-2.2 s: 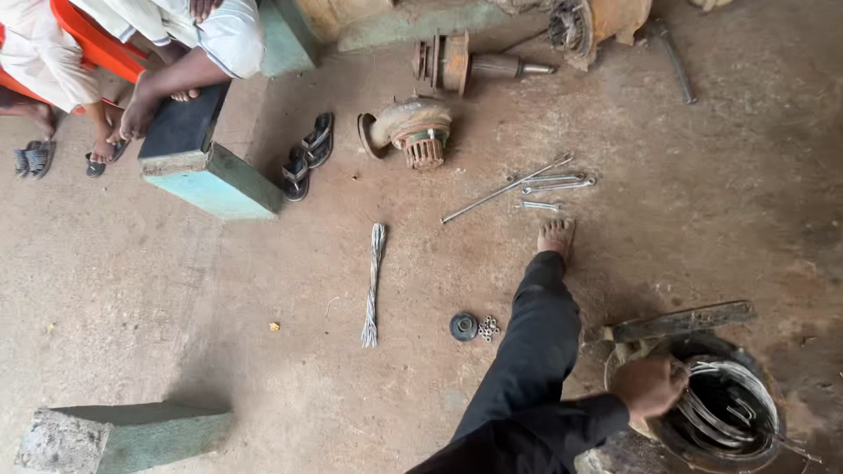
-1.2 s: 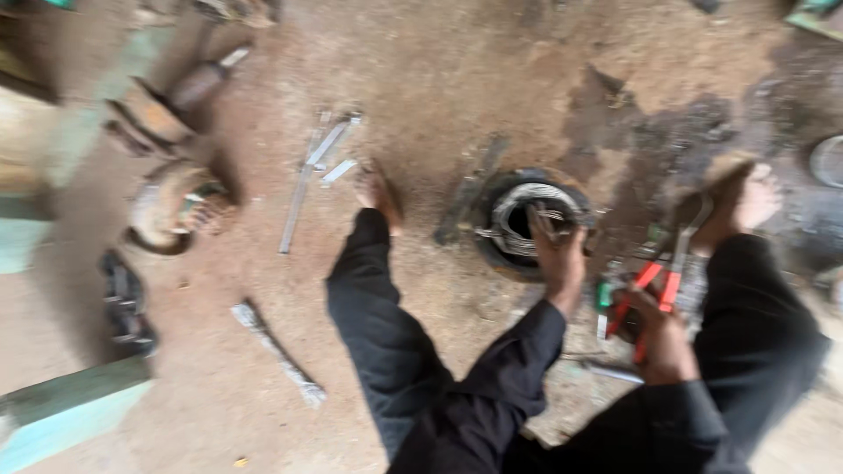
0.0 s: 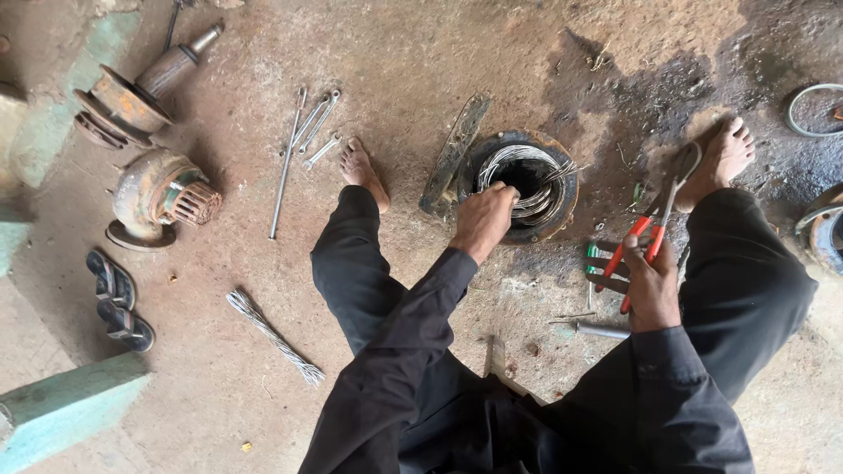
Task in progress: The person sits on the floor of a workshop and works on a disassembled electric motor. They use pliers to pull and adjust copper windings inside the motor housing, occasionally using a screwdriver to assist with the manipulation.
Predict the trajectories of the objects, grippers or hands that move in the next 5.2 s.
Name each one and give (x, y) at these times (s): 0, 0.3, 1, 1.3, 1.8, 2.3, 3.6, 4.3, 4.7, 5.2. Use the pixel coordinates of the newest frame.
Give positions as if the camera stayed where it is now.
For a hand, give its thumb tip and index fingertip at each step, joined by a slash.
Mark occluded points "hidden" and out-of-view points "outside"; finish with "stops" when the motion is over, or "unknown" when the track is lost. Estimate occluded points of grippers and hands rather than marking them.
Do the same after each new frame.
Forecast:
red-handled cutting pliers: (655, 221) (657, 223) (642, 229) (610, 239) (574, 246) (575, 226) (557, 227) (561, 238) (558, 227) (586, 235)
left hand: (515, 199)/(513, 197) (506, 198)/(514, 182) (506, 184)/(513, 165) (555, 259)/(563, 256) (560, 255)/(588, 265) (555, 239)/(593, 255) (575, 245)/(568, 264) (524, 195)/(523, 174) (524, 190)/(525, 180) (525, 184)/(520, 178)
right hand: (632, 238)/(629, 239) (633, 235)/(616, 240) (616, 254)/(609, 252) (594, 272)/(595, 264) (576, 282)/(578, 275) (585, 257)/(583, 261) (556, 271)/(557, 279) (554, 274)/(561, 260) (553, 255)/(554, 258) (575, 262)/(574, 265)

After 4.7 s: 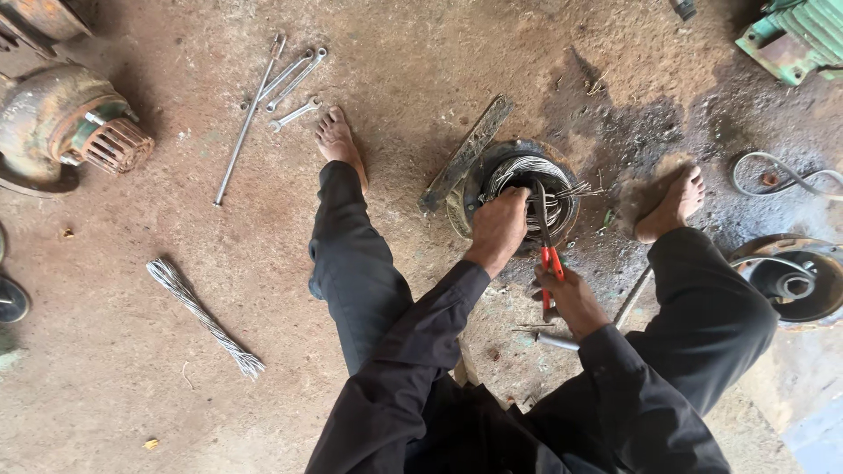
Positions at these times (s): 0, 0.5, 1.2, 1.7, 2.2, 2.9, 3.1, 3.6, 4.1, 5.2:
red-handled cutting pliers: (547, 244) (576, 257) (622, 265) (626, 268) (636, 271) (613, 268) (609, 268) (600, 269) (570, 268) (570, 246)
left hand: (524, 203)/(525, 192) (525, 197)/(519, 190) (494, 190)/(463, 160) (507, 189)/(494, 176) (645, 211)/(610, 160) (507, 212)/(510, 207) (506, 211)/(505, 207) (501, 202)/(500, 187) (522, 225)/(518, 210) (564, 250)/(577, 260)
right hand: (540, 271)/(536, 273) (563, 281)/(558, 283) (601, 286)/(588, 297) (605, 291)/(590, 294) (616, 289)/(596, 289) (592, 290)/(575, 289) (591, 291)/(576, 288) (582, 296)/(566, 294) (569, 308)/(563, 289) (580, 270)/(566, 260)

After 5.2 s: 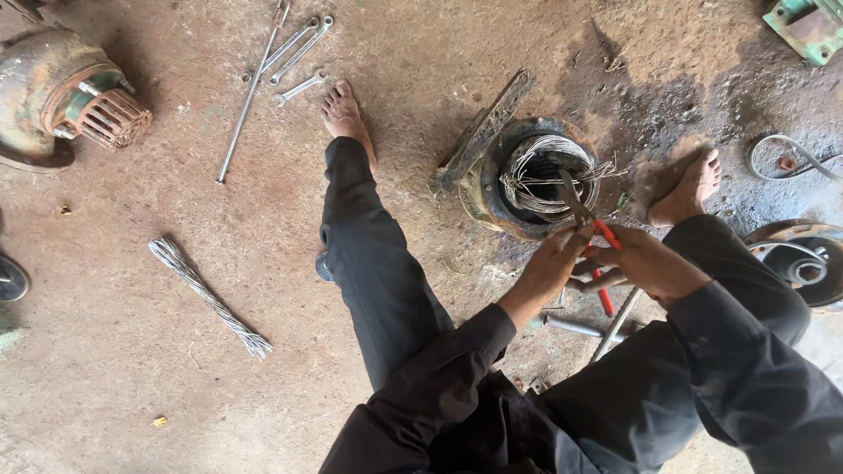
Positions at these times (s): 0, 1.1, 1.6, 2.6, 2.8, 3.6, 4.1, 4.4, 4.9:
red-handled cutting pliers: (589, 226) (561, 235) (552, 233) (548, 223) (542, 226) (568, 238) (635, 248) (652, 253) (657, 252)
left hand: (584, 231)/(595, 241) (572, 246)/(551, 225) (542, 194)/(544, 156) (528, 187)/(532, 176) (529, 192)/(531, 180) (542, 198)/(536, 184) (500, 168)/(490, 136) (527, 185)/(506, 148) (604, 180)/(560, 150)
right hand: (598, 251)/(582, 241) (550, 265)/(546, 279) (548, 264)/(547, 269) (546, 256)/(538, 244) (538, 252)/(540, 236) (568, 258)/(559, 266) (622, 263)/(608, 273) (636, 265)/(618, 275) (645, 270)/(616, 278)

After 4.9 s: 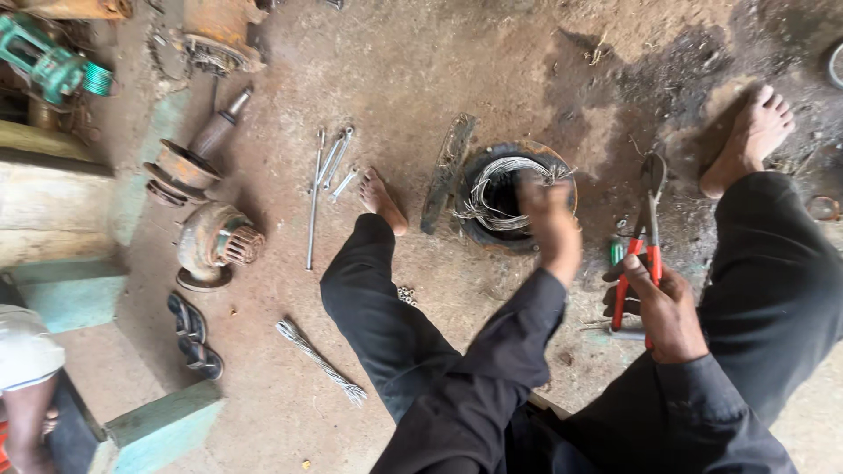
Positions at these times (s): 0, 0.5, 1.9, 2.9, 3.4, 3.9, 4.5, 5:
red-handled cutting pliers: (645, 237) (648, 239) (567, 252) (553, 251) (613, 236) (620, 243) (612, 242) (625, 242)
left hand: (562, 182)/(523, 167) (579, 212)/(567, 185) (522, 213)/(524, 207) (524, 205)/(523, 201) (504, 212)/(492, 223) (505, 220)/(451, 190) (488, 215)/(453, 189) (537, 209)/(517, 189)
right hand: (633, 259)/(612, 275) (625, 274)/(617, 263) (564, 284)/(566, 260) (538, 264)/(543, 269) (589, 256)/(584, 263) (597, 262)/(593, 266) (589, 263)/(584, 269) (601, 263)/(592, 267)

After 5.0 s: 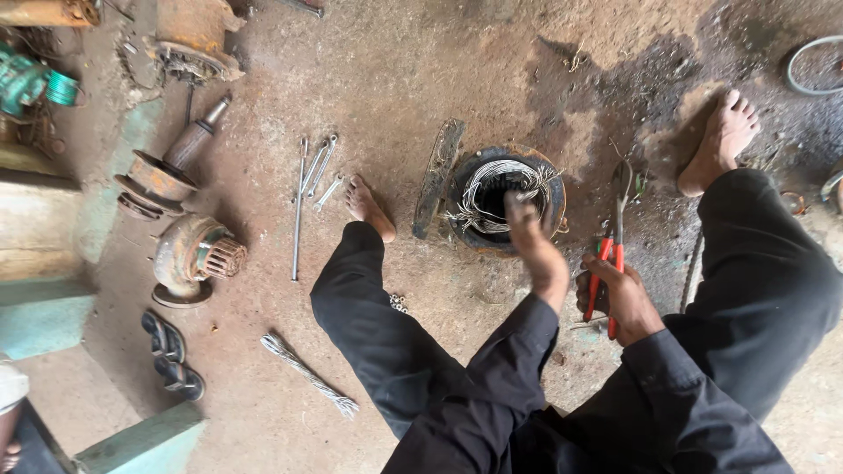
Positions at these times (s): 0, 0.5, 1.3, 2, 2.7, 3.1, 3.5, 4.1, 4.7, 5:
red-handled cutting pliers: (615, 238) (680, 232) (620, 240) (579, 262) (560, 251) (564, 245) (569, 249) (570, 248) (560, 256) (562, 255)
left hand: (530, 208)/(508, 190) (616, 225)/(604, 190) (506, 223)/(515, 208) (519, 261)/(519, 253) (550, 255)/(578, 267) (568, 248)/(584, 273) (566, 255)/(579, 258) (566, 247)/(584, 253) (554, 250)/(570, 270) (559, 258)/(558, 270)
right hand: (593, 260)/(584, 265) (642, 251)/(633, 247) (600, 270)/(604, 253) (576, 304)/(572, 293) (570, 282)/(571, 273) (572, 285)/(581, 264) (575, 296)/(575, 282) (580, 289)/(577, 268) (564, 291)/(567, 271) (554, 279)/(558, 285)

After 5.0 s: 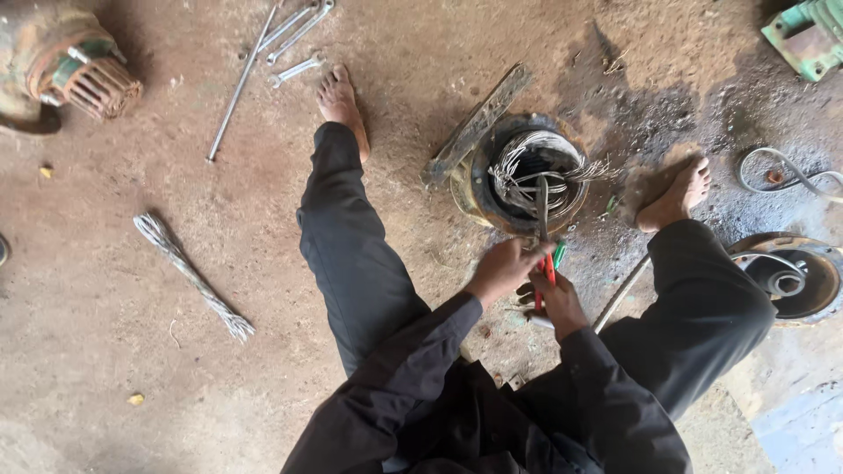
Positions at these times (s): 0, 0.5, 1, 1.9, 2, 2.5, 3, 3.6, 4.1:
red-handled cutting pliers: (544, 245) (547, 245) (544, 236) (583, 264) (581, 265) (597, 266) (602, 269) (591, 274) (567, 271)
left hand: (545, 248)/(530, 257) (527, 209)/(526, 172) (526, 212)/(524, 183) (499, 180)/(498, 175) (489, 186)/(486, 171) (530, 224)/(500, 184) (618, 204)/(570, 164) (526, 239)/(529, 223) (502, 203)/(498, 209)
right hand: (531, 265)/(524, 270) (536, 275)/(538, 265) (530, 250)/(527, 261) (566, 287)/(555, 289) (565, 288)/(554, 294) (579, 288)/(561, 290) (585, 289)/(566, 286) (572, 304)/(574, 289) (558, 302)/(549, 289)

